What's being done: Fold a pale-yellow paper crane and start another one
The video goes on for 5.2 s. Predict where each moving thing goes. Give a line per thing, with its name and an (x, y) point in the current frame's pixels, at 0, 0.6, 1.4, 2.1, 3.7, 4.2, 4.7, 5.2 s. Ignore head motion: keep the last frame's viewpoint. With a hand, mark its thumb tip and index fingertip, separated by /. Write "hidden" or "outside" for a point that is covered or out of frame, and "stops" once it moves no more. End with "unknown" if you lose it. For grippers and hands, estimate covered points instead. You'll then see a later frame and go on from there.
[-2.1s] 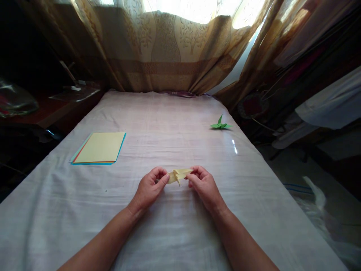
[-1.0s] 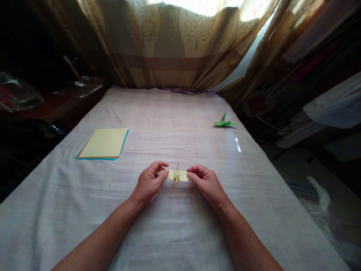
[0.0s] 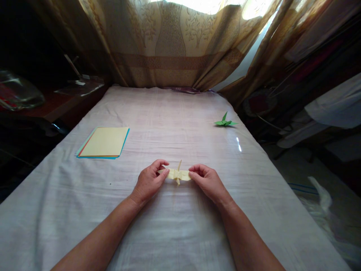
pale-yellow paper crane: (178, 175) (178, 175) (178, 173) (182, 161) (208, 119) (207, 119) (208, 121) (208, 122)
left hand: (168, 170)/(168, 166) (168, 171)/(169, 166) (164, 171)/(167, 172) (150, 159)/(154, 158) unknown
right hand: (188, 173)/(189, 173) (189, 172)/(189, 172) (194, 169)/(193, 172) (192, 161)/(192, 166) (209, 128)/(210, 128) (211, 119)/(213, 121) (214, 121)/(214, 123) (207, 139)/(206, 141)

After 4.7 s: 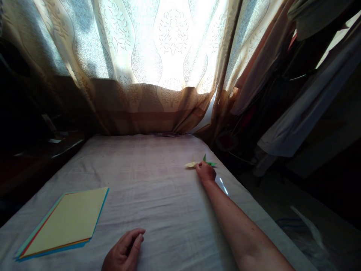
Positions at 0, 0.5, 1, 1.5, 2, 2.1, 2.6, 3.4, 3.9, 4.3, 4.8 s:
pale-yellow square paper sheet: (70, 218) (70, 218) (70, 218) (70, 218) (76, 220) (79, 218) (77, 218) (75, 221) (76, 221) (82, 223) (166, 230)
left hand: (139, 240)/(142, 234) (139, 236)/(142, 231) (91, 231)/(93, 218) (90, 236)/(79, 228) (94, 238)/(93, 229) (95, 238)/(95, 228) (101, 237)/(96, 225) (87, 235)/(87, 238) (80, 235)/(85, 234) (97, 237)/(100, 237) (175, 260)/(176, 257)
right hand: (198, 165)/(198, 166) (196, 186)/(195, 188) (193, 225)/(192, 228) (195, 238)/(195, 238) (197, 239)/(196, 238) (196, 239)/(196, 238) (197, 242)/(196, 239) (197, 241)/(196, 240) (197, 240)/(195, 240) (197, 240)/(196, 241) (195, 240)/(190, 231)

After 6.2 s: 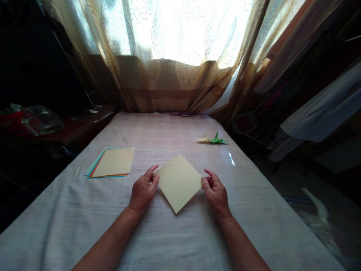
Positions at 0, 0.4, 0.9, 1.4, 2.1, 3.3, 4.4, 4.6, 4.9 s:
left hand: (158, 176)/(158, 166) (158, 180)/(160, 180) (151, 186)/(157, 179) (154, 180)/(156, 184) (159, 186)/(156, 188) (185, 211)/(185, 188) stops
right hand: (203, 178)/(204, 170) (201, 192)/(193, 181) (188, 203)/(182, 189) (192, 187)/(188, 189) (191, 187)/(189, 181) (190, 180)/(187, 180) (193, 179)/(191, 179) (198, 178)/(196, 178) (189, 189)/(189, 194)

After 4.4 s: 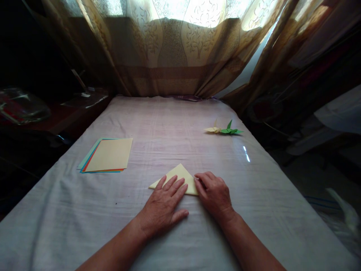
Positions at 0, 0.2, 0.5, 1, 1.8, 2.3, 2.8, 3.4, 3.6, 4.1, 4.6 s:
right hand: (198, 178)/(196, 178) (205, 178)/(202, 178) (194, 189)/(193, 194) (210, 175)/(207, 178) (206, 182)/(208, 186) (209, 176)/(209, 174) (213, 175)/(214, 176) (203, 179)/(202, 181) (191, 189)/(188, 191) (189, 189)/(191, 193) (208, 194)/(210, 198)

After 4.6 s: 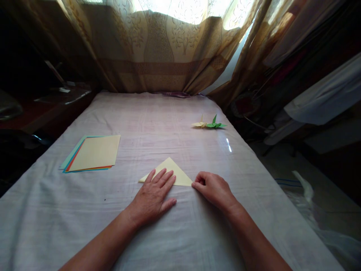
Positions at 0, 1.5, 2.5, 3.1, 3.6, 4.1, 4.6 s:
pale-yellow square paper sheet: (168, 174) (167, 174) (167, 174) (169, 175) (170, 173) (167, 180) (167, 190)
left hand: (175, 201)/(176, 179) (147, 207)/(151, 182) (135, 209)/(140, 182) (155, 178)/(154, 169) (157, 180)/(149, 161) (169, 194)/(171, 194) (150, 205)/(154, 211)
right hand: (195, 184)/(197, 187) (180, 205)/(180, 181) (189, 209)/(188, 185) (190, 188)/(188, 183) (194, 189)/(191, 190) (184, 201)/(182, 204) (188, 190)/(178, 191)

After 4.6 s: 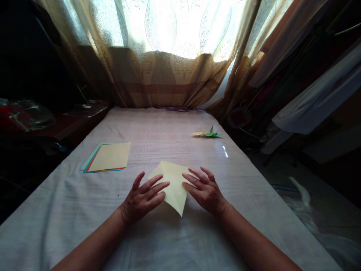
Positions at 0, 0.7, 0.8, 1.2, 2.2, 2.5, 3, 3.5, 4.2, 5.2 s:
pale-yellow square paper sheet: (172, 185) (170, 177) (169, 176) stops
left hand: (159, 195)/(161, 201) (156, 187)/(157, 188) (154, 183)/(156, 176) (164, 184)/(171, 177) (179, 199)/(177, 176) (179, 199)/(176, 177) (178, 199)/(176, 177) (179, 198)/(176, 177) (180, 198)/(177, 176) (179, 198)/(181, 182)
right hand: (190, 186)/(181, 187) (188, 183)/(185, 185) (186, 177)/(184, 181) (183, 174)/(183, 178) (182, 172)/(180, 170) (182, 172)/(180, 171) (191, 168)/(188, 167) (182, 177)/(184, 167) (180, 195)/(177, 179) (182, 196)/(184, 180)

